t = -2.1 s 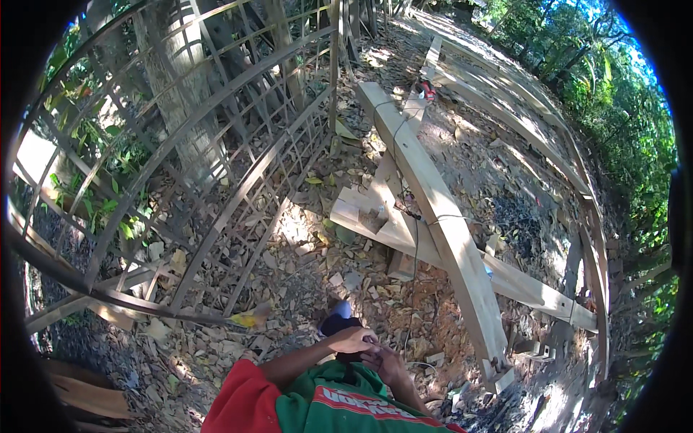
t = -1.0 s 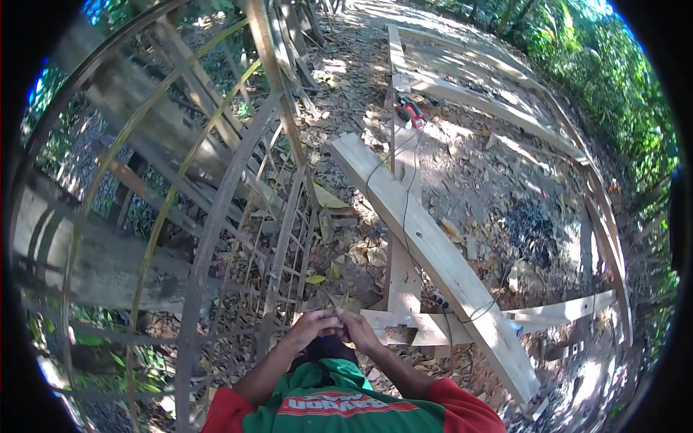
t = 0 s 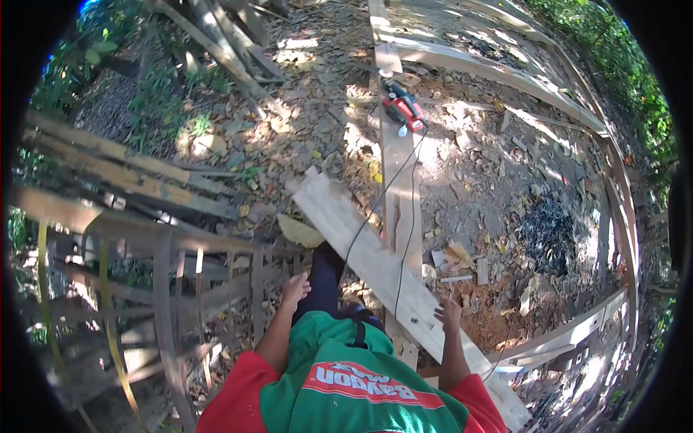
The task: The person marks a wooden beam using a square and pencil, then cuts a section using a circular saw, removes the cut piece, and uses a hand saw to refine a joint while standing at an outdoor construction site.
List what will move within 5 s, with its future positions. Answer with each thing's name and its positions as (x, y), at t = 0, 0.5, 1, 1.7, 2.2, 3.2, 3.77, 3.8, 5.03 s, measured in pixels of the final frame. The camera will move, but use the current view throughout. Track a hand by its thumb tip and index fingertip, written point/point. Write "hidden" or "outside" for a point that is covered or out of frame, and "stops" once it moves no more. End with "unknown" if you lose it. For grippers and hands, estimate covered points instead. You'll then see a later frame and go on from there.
hand saw with wooden handle: (390, 78) (390, 78) (390, 78) (392, 79) (432, 76) outside outside outside outside
left hand: (304, 274)/(306, 276) (325, 176)/(325, 183) (398, 97)/(395, 98) (407, 90)/(402, 84) (429, 91)/(430, 80) (380, 371)/(389, 364) (397, 412)/(396, 405) (398, 420)/(397, 413) (470, 431)/(465, 430)
right hand: (442, 297)/(440, 300) (417, 176)/(417, 178) (410, 168)/(420, 171) (402, 170)/(413, 168) (413, 169)/(421, 170) outside outside outside outside

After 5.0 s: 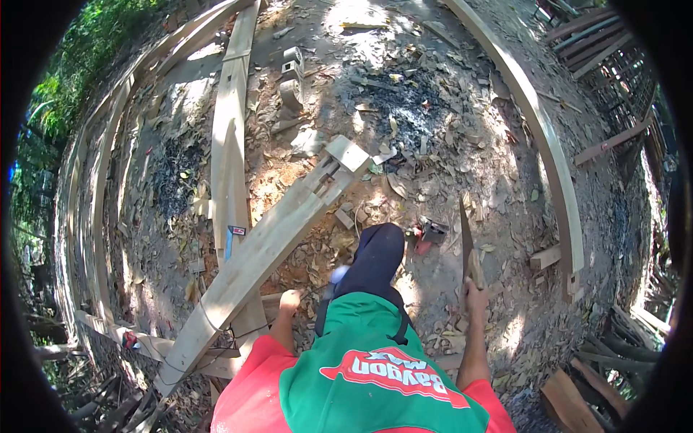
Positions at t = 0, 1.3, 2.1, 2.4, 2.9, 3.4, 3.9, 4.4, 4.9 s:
hand saw with wooden handle: (470, 247) (373, 147) (374, 153) (373, 150) (375, 148) (377, 148) (369, 143) (360, 137) (360, 138)
left hand: (302, 291)/(304, 297) (336, 148)/(336, 156) (339, 149)/(340, 155) (339, 149)/(339, 154) (338, 150)/(339, 155) (338, 144)/(339, 149) (342, 151)/(341, 154) stops
right hand: (467, 281)/(466, 285) (391, 163)/(391, 150) (397, 163)/(393, 148) (397, 155)/(392, 143) (396, 153)/(393, 141) (399, 154)/(396, 143) (387, 140)/(388, 138) (377, 133)/(376, 127) (374, 138)/(374, 132)

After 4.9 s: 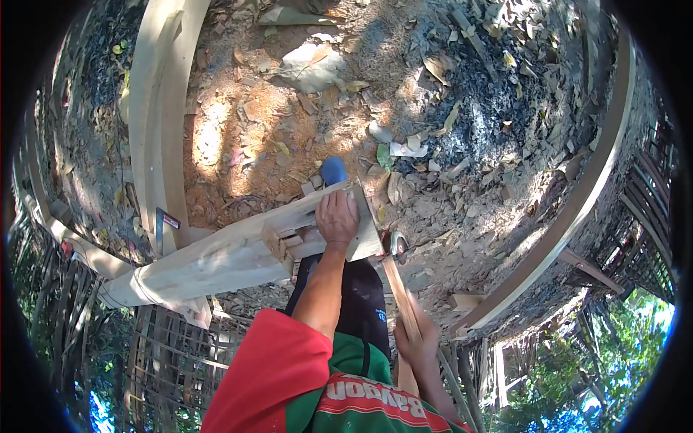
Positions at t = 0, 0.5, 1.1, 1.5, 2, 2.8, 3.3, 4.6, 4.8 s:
hand saw with wooden handle: (387, 258) (377, 240) (411, 276) (391, 276) (382, 230) (376, 225) (383, 234) (389, 280) (388, 268)
left hand: (352, 197)/(346, 197) (345, 194)/(339, 196) (341, 191)/(335, 194) (338, 187)/(330, 191) (343, 187)/(336, 190) (345, 185)/(336, 186) (346, 180)/(337, 181) (338, 183)/(328, 185) (336, 182)/(325, 183)
right hand: (398, 319)/(409, 293) (380, 302)/(396, 274) (409, 330)/(426, 306) (397, 330)/(412, 300) (384, 293)/(395, 260) (377, 284)/(391, 256) (380, 282)/(398, 257) (393, 343)/(409, 313) (391, 316)/(405, 287)

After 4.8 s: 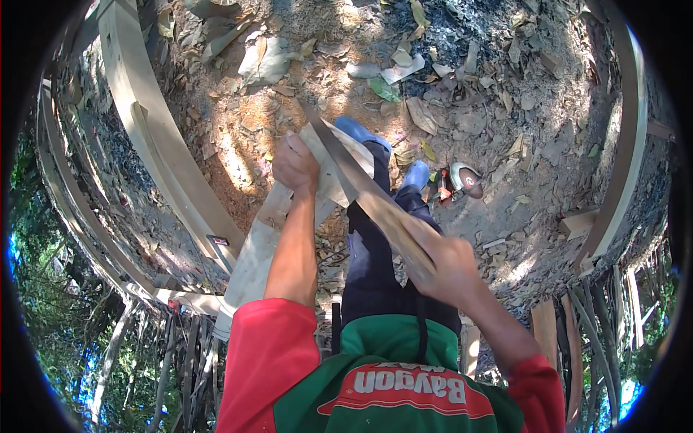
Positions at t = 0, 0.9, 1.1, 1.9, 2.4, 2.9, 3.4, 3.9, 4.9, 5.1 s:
hand saw with wooden handle: (366, 195) (338, 139) (382, 205) (356, 181) (385, 207) (414, 229) (441, 207) (445, 173) (397, 218) (210, 235)
left hand: (292, 133)/(295, 141) (298, 131)/(303, 140) (288, 135)/(292, 144) (286, 134)/(292, 142) (283, 135)/(287, 140) (283, 135)/(287, 142) (285, 131)/(290, 139) (283, 130)/(288, 139) (404, 215)/(394, 194) (324, 264)/(323, 258)
right hand: (405, 264)/(405, 214) (376, 211)/(374, 172) (423, 289)/(428, 244) (395, 253)/(397, 217) (423, 286)/(426, 246) (434, 293)/(438, 259) (444, 271)/(452, 233) (420, 191)/(432, 180) (413, 219)/(412, 182) (302, 259)/(294, 231)

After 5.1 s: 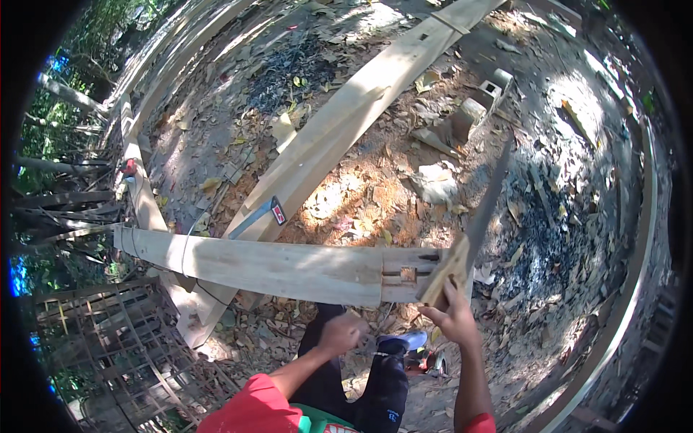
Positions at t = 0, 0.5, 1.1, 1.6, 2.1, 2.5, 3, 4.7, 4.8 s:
hand saw with wooden handle: (470, 238) (309, 127) (332, 111) (333, 105) stops
left hand: (364, 329)/(363, 324) (246, 249)/(244, 244) (252, 251)/(247, 246) (251, 265)/(247, 262) (307, 432)/(307, 431) (258, 409)/(258, 404) (285, 398)/(288, 391) outside outside
right hand: (423, 309)/(436, 290) (281, 170)/(295, 161) (307, 152)/(311, 138) (322, 347)/(329, 335) (418, 413)/(426, 406) (390, 403)/(392, 396) outside outside outside

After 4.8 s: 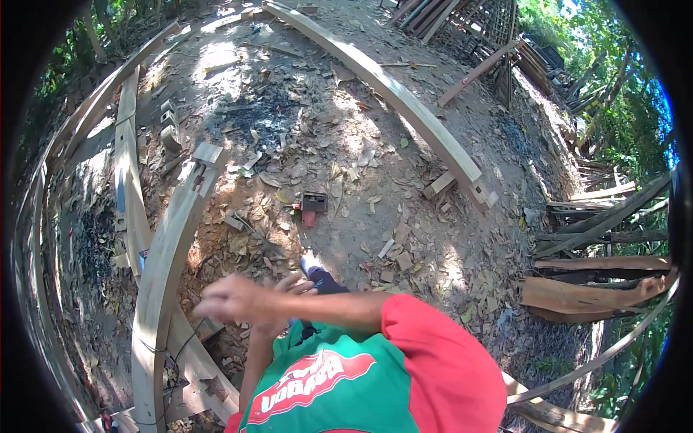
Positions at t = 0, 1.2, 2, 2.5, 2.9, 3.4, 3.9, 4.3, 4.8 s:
power strip with cable: hidden hidden hidden hidden hidden (169, 345) (169, 345) (162, 375) (141, 375)
left hand: (277, 283)/(298, 276) (337, 188)/(341, 179) (335, 208)/(338, 197) (285, 325)/(292, 301) (251, 372)/(256, 363) (323, 429)/(329, 426) (274, 426)/(284, 426) (185, 405)/(189, 407) (161, 371)/(163, 368)
right hand: (223, 306)/(233, 312) (385, 319)/(382, 313) (363, 339)/(362, 333) outside outside (182, 334)/(182, 330) (171, 342)/(175, 342) (140, 354)/(150, 359) (124, 354)/(130, 361)

